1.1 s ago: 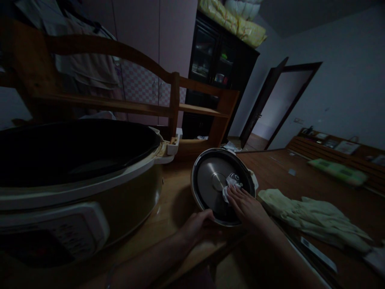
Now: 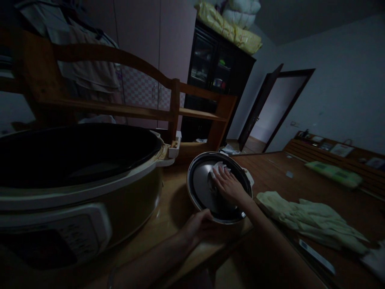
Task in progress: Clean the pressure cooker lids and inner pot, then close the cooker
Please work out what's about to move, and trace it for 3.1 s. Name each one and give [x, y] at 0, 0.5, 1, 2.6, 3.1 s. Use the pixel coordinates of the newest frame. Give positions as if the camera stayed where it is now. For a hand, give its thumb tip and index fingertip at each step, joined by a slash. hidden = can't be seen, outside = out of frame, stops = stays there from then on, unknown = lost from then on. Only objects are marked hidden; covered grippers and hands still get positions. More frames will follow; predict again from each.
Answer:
pressure cooker lid: [219, 187] [218, 186] [217, 186] [248, 195] [358, 238]
white wipe: [217, 169] [204, 170] [198, 184] [231, 199] hidden
left hand: [212, 217]/[214, 217] [211, 217]/[214, 216] [210, 213]/[216, 214] [242, 223]/[237, 209] unknown
right hand: [217, 182]/[213, 170] [203, 183]/[201, 169] [202, 200]/[194, 188] [236, 234]/[228, 218] [318, 262]/[307, 234]

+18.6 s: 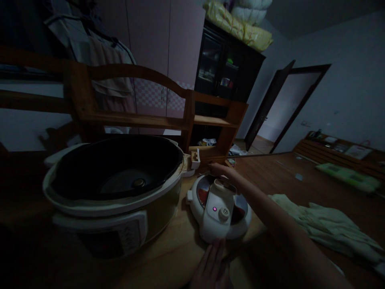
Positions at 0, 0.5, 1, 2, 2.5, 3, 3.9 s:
white wipe: hidden hidden [247, 191] [249, 233] [244, 192] hidden hidden

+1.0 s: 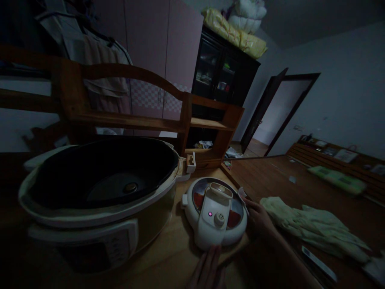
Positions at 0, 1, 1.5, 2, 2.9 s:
white wipe: [242, 195] [245, 239] [240, 196] hidden hidden
right hand: [245, 208]/[238, 198] [240, 256]/[242, 235] [243, 203]/[238, 196] [226, 182]/[222, 182] [236, 192]/[231, 190]

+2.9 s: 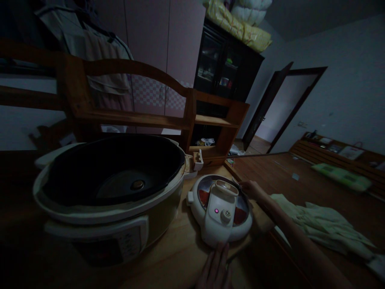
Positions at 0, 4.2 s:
right hand: [241, 189]/[236, 187] [205, 214]/[199, 209]

